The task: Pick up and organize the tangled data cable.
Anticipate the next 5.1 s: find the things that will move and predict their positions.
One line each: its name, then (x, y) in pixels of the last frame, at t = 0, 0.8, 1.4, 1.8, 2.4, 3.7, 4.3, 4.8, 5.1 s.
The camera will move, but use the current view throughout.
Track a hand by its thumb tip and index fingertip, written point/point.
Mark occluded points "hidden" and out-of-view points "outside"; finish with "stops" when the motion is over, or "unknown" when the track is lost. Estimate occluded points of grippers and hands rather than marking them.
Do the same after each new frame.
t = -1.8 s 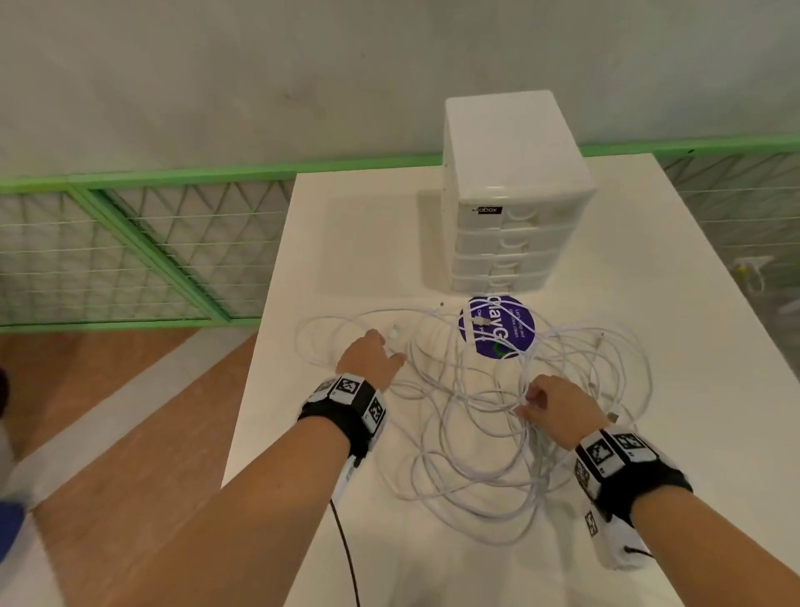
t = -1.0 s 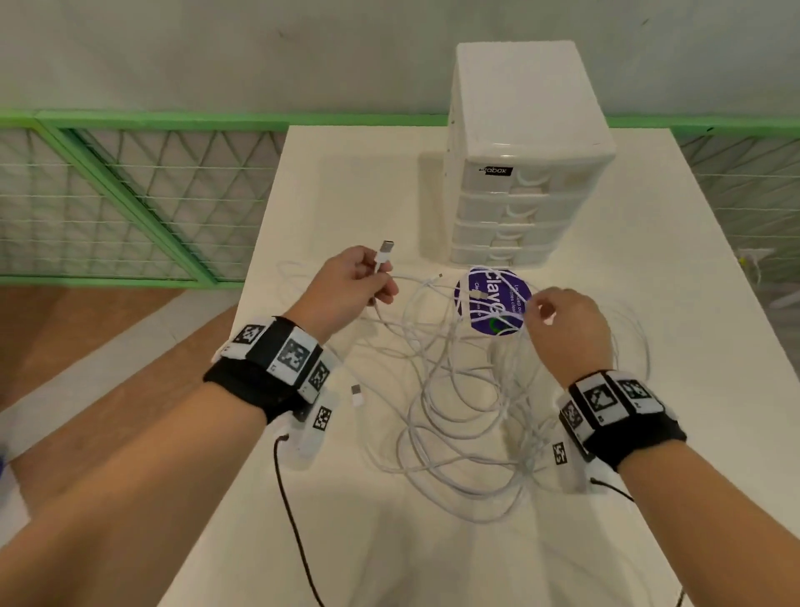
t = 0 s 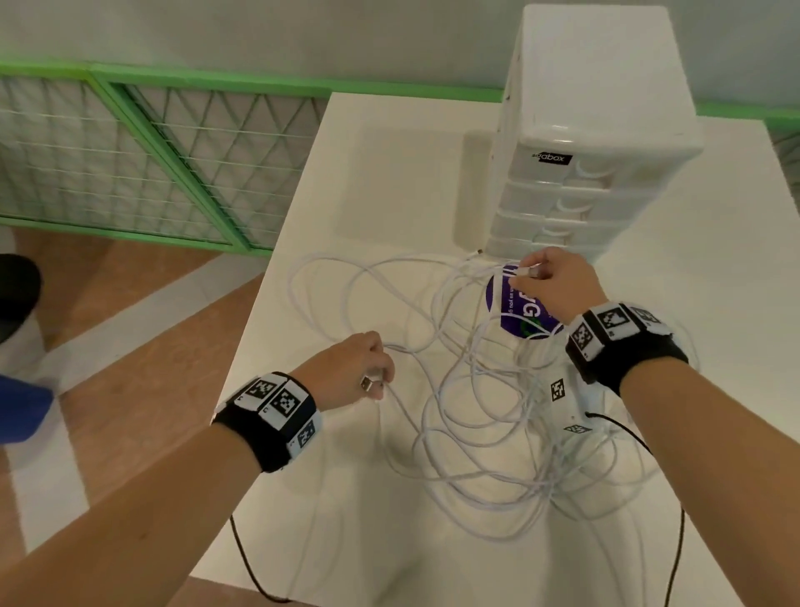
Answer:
bunch of white data cables: (481, 388) (492, 388) (517, 403) (528, 408) (539, 408) (594, 428) (564, 422) (570, 396) (569, 393)
left hand: (382, 392)/(386, 381) (405, 323)/(401, 323) (467, 315)/(464, 321) (491, 318)/(488, 324) (522, 330)/(513, 334) (683, 254)/(654, 272) (633, 220)/(624, 256) (625, 118)/(632, 164) (629, 97)/(634, 157)
right hand: (513, 277)/(520, 267) (668, 242)/(643, 264) (695, 408)/(679, 404) (682, 417)/(681, 407) (711, 395)/(693, 396) (757, 274)/(719, 276) (734, 145)/(698, 130) (645, 149)/(623, 133) (694, 129)/(702, 74)

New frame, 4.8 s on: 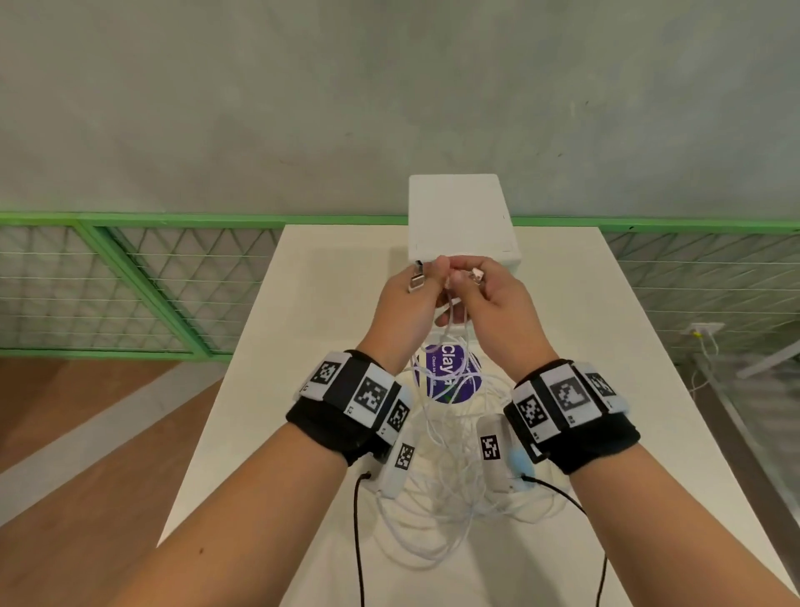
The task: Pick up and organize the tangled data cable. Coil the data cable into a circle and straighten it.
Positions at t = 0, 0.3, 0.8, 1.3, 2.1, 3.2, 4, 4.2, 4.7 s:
bunch of white data cables: (450, 432) (450, 430) (447, 433) (439, 429) (458, 442) (479, 422) (479, 411) (478, 421) (469, 414)
left hand: (441, 255)/(455, 277) (439, 245)/(448, 275) (450, 242)/(469, 266) (440, 217)/(450, 256) (432, 276)/(422, 300) (467, 255)/(479, 288) (470, 241)/(475, 278) (502, 258)/(503, 310) (408, 177)/(433, 200)
right hand: (454, 271)/(445, 262) (481, 258)/(486, 227) (447, 264)/(458, 273) (426, 296)/(432, 303) (449, 311)/(442, 325) (480, 302)/(470, 300) (478, 267)/(466, 268) (483, 268)/(467, 264) (433, 352)/(430, 366)

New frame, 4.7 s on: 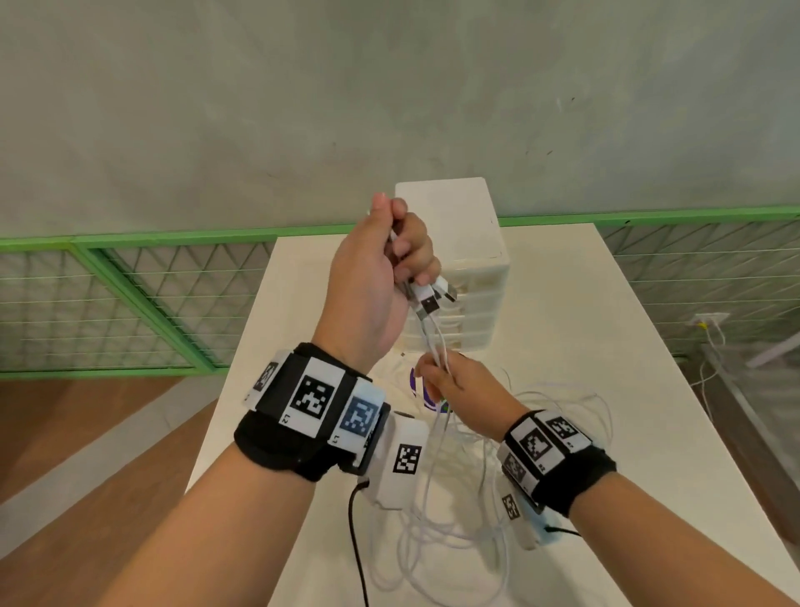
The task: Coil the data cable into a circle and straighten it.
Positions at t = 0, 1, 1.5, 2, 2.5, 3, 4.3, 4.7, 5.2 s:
bunch of white data cables: (456, 432) (474, 408) (461, 383) (459, 389) (456, 383) (461, 392) (461, 394) (469, 404) (484, 400)
left hand: (379, 194)/(403, 216) (465, 271)/(445, 329) (397, 214)/(397, 273) (354, 217)/(368, 272) (299, 231)/(316, 271) (338, 211)/(349, 260) (311, 162)/(359, 188) (396, 249)/(393, 284) (471, 329)/(435, 364)
right hand: (422, 366)/(419, 380) (477, 300)/(470, 309) (465, 361)/(472, 341) (497, 352)/(489, 328) (532, 347)/(530, 350) (552, 385)/(562, 380) (444, 378)/(435, 367) (474, 344)/(456, 334) (485, 337)/(476, 311)

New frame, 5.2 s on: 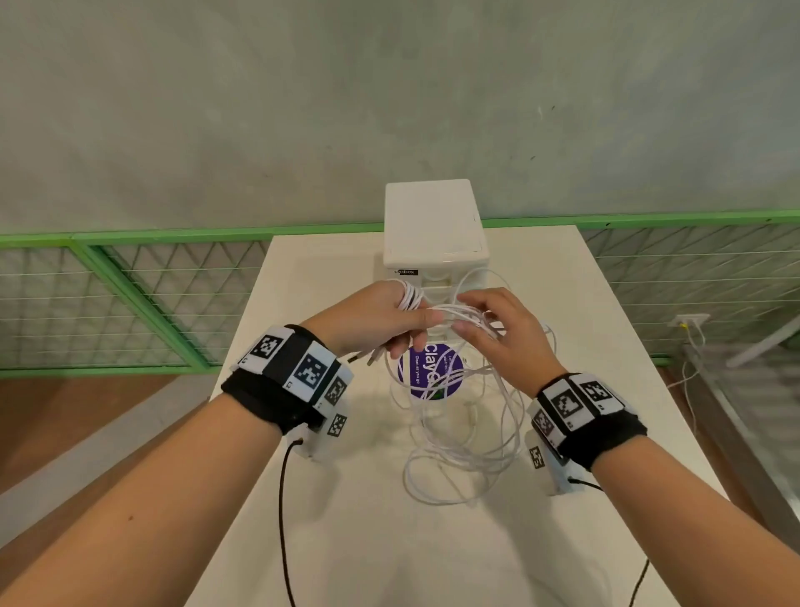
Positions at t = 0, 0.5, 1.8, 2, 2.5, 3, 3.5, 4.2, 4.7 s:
bunch of white data cables: (460, 375) (442, 377) (442, 375) (451, 379) (445, 366) (453, 379) (444, 359) (441, 352) (444, 348)
left hand: (448, 310)/(415, 342) (383, 278)/(367, 300) (411, 276)/(386, 298) (425, 288)/(406, 312) (434, 270)/(420, 298) (413, 323)/(377, 345) (428, 300)/(425, 303) (428, 285)/(399, 304) (383, 267)/(345, 281)
right hand: (461, 319)/(455, 297) (487, 317)/(478, 321) (470, 319)/(461, 326) (493, 294)/(484, 285) (446, 310)/(454, 349) (525, 328)/(517, 342) (456, 327)/(458, 296) (447, 296)/(446, 282) (506, 279)/(513, 262)

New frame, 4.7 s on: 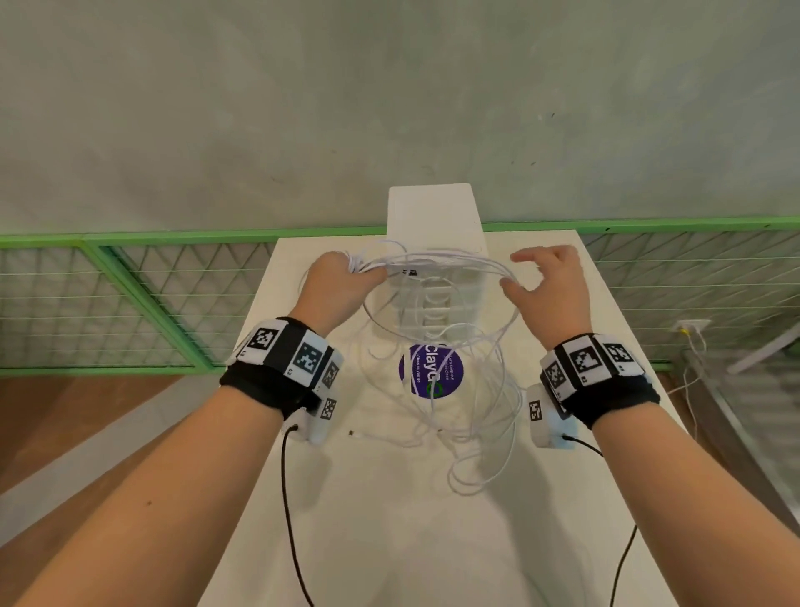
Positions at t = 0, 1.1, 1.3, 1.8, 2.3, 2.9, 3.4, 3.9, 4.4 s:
bunch of white data cables: (444, 344) (439, 353) (439, 352) (424, 337) (435, 343) (423, 347) (429, 342) (430, 355) (432, 353)
left hand: (385, 266)/(349, 277) (384, 268)/(363, 285) (374, 275)/(353, 285) (336, 268)/(318, 276) (371, 266)/(350, 276) (343, 275)/(323, 285) (373, 284)/(354, 295) (386, 273)/(362, 307) (381, 285)/(385, 303)
right hand: (505, 279)/(511, 262) (467, 381)/(453, 376) (470, 371)/(457, 380) (554, 344)/(545, 351) (475, 367)/(452, 355) (545, 343)/(541, 348) (482, 291)/(476, 280) (481, 282)/(474, 281) (463, 266)/(461, 269)

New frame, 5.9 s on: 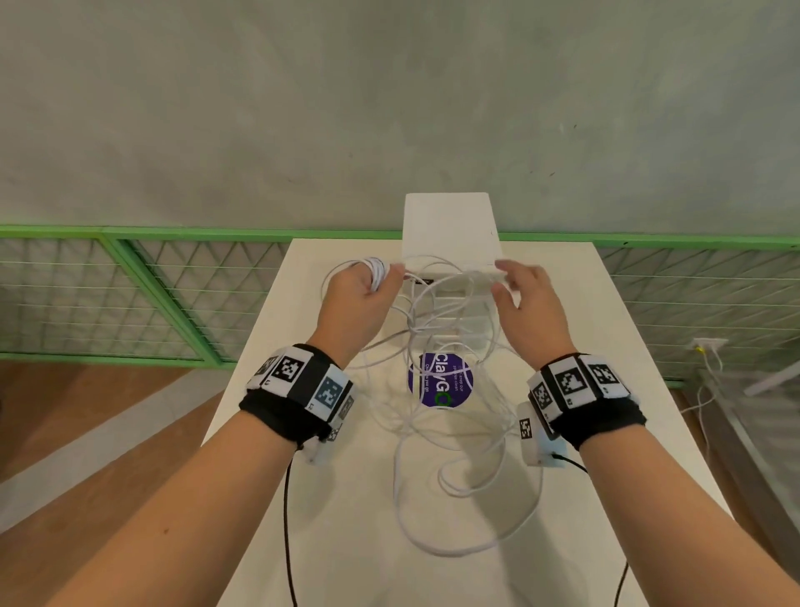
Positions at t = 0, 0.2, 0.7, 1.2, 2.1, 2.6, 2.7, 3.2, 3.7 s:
bunch of white data cables: (438, 357) (437, 353) (438, 350) (433, 367) (429, 367) (433, 362) (432, 362) (439, 366) (423, 367)
left hand: (400, 260)/(371, 299) (404, 257)/(386, 299) (392, 253)/(376, 295) (405, 270)/(392, 302) (417, 305)/(399, 321) (383, 310)/(359, 319) (382, 307)/(362, 320) (394, 296)/(388, 314) (410, 286)/(403, 318)
right hand: (497, 283)/(495, 259) (468, 293)/(455, 274) (475, 273)/(467, 281) (454, 327)/(431, 325) (427, 326)/(428, 327) (490, 294)/(488, 300) (502, 297)/(500, 306) (540, 339)/(531, 324) (420, 343)/(419, 330)

